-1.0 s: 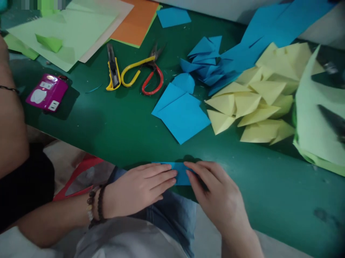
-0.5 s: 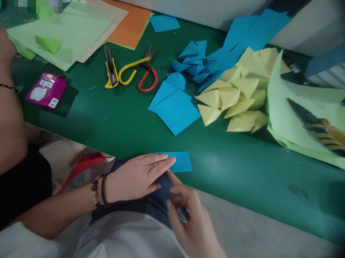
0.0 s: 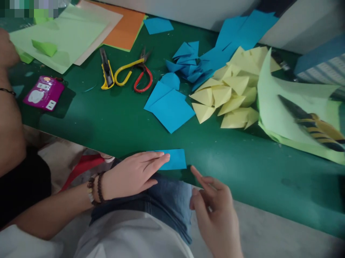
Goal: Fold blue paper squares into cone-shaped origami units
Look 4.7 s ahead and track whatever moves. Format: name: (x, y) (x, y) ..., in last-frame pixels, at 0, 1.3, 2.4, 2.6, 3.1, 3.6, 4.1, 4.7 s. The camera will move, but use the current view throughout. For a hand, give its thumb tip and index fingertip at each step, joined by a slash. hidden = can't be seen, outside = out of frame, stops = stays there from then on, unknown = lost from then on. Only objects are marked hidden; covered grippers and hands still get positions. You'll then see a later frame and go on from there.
blue paper square being folded: (167, 159) (171, 152) (175, 151) (174, 153) (174, 160) (175, 154) stops
flat blue paper square: (172, 111) (172, 111) (172, 111) (172, 111) (172, 111) (172, 111) (126, 70) (168, 106)
left hand: (155, 176)/(169, 158) (151, 161)/(177, 148) (159, 155)/(174, 159) (160, 151)/(179, 143) (162, 154)/(164, 157) (164, 170)/(165, 153) (138, 87)/(126, 59) (166, 122)/(170, 116)
right hand: (198, 188)/(200, 184) (187, 166)/(186, 163) (181, 156)/(189, 151) (188, 160)/(191, 162) (189, 168)/(185, 163) (188, 168)/(180, 160) (189, 166)/(181, 159) (191, 172)/(190, 149)

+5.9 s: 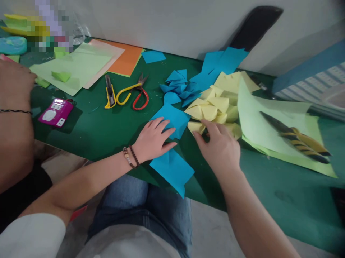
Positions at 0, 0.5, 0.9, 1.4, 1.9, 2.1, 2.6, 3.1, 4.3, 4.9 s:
blue paper square being folded: (172, 170) (172, 170) (173, 169) (164, 177) (165, 167) (164, 166) (165, 167) (166, 168) (166, 169) (166, 165)
left hand: (175, 142)/(175, 129) (173, 136)/(175, 126) (166, 193)/(170, 170) (151, 180)/(153, 177) (157, 177)/(155, 169) (154, 169)/(161, 161) (156, 170)/(161, 164) (155, 168)/(160, 162) (154, 169)/(165, 170) (151, 168)/(164, 164)
right hand: (196, 130)/(201, 122) (198, 129)/(202, 120) (177, 201)/(176, 182) (184, 193)/(175, 188) (180, 173)/(177, 166) (176, 166)/(172, 160) (178, 164)/(171, 160) (178, 164)/(172, 159) (178, 165)/(172, 160) (161, 199)/(157, 194)

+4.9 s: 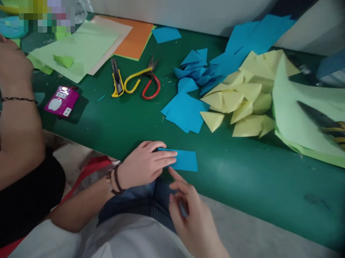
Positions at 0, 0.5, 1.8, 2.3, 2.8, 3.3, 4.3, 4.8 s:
blue paper square being folded: (178, 160) (179, 161) (180, 161) (184, 170) (198, 165) (193, 157) (193, 151) (192, 151)
left hand: (163, 162)/(177, 159) (164, 163)/(177, 160) (165, 162)/(179, 151) (174, 164)/(192, 166) (186, 170)/(183, 172) (178, 167)/(180, 167) (177, 167)/(189, 166) (177, 169)/(190, 166)
right hand: (174, 196)/(170, 190) (170, 197)/(171, 186) (170, 180)/(166, 172) (196, 169)/(199, 167) (204, 181)/(196, 179) (202, 179)/(194, 175) (198, 166)/(195, 162) (198, 165)/(193, 161)

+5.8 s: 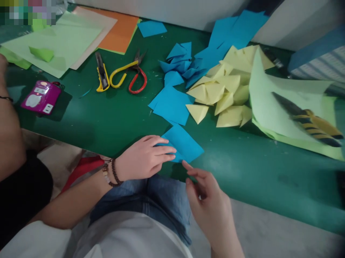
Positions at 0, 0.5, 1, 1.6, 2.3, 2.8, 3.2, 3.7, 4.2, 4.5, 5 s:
left hand: (164, 160)/(175, 158) (163, 162)/(177, 157) (161, 159)/(183, 147) (168, 159)/(180, 150) (166, 172)/(173, 160) (165, 179)/(171, 165) (166, 181)/(178, 166) (165, 181)/(175, 167) (164, 185)/(175, 168) (166, 187)/(174, 168) (166, 190)/(172, 168)
right hand: (188, 179)/(189, 177) (185, 161)/(184, 163) (175, 161)/(174, 168) (205, 165)/(206, 158) (193, 174)/(183, 172) (186, 156)/(184, 153) (184, 157)/(181, 152) (184, 154)/(180, 151) (184, 154)/(181, 150) (185, 153)/(182, 151) (182, 189)/(182, 184)

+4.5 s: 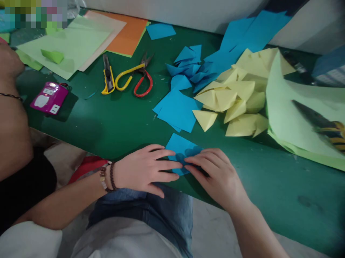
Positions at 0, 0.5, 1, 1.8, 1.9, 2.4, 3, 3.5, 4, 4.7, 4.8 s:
blue paper square being folded: (181, 153) (184, 155) (185, 155) (188, 162) (188, 162) (188, 163) (186, 162) (185, 161) (184, 161) (188, 165) (189, 165)
left hand: (166, 198)/(176, 177) (166, 201)/(173, 177) (166, 199)/(176, 178) (163, 195)/(171, 172) (167, 199)/(175, 172) (166, 197)/(175, 178) (166, 197)/(176, 180) (165, 199)/(180, 180) (164, 203)/(180, 179) (166, 207)/(180, 185) (166, 207)/(180, 185)
right hand: (189, 162)/(186, 160) (184, 202)/(184, 197) (219, 186)/(225, 184) (210, 181)/(202, 179) (207, 183)/(200, 181) (197, 177)/(188, 171) (192, 170)/(187, 162) (193, 166)/(186, 158) (192, 165)/(187, 157) (202, 187)/(203, 177) (202, 199)/(202, 190)

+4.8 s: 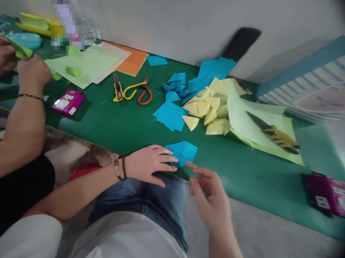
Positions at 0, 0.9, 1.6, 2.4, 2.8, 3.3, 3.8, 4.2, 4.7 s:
blue paper square being folded: (181, 153) (182, 157) (176, 155) (174, 151) (174, 150) (174, 150) (175, 150) stops
left hand: (166, 187)/(175, 170) (164, 183)/(168, 170) (166, 182)/(169, 160) (167, 178)/(170, 164) (166, 177)/(174, 164) (168, 176)/(175, 163) (167, 176)/(175, 162) stops
right hand: (191, 175)/(191, 170) (203, 163)/(198, 155) (192, 167)/(185, 164) (185, 156)/(182, 151) (182, 154)/(181, 151) (182, 153)/(179, 152) (182, 154)/(180, 150) (182, 154)/(182, 151) (198, 156)/(194, 152)

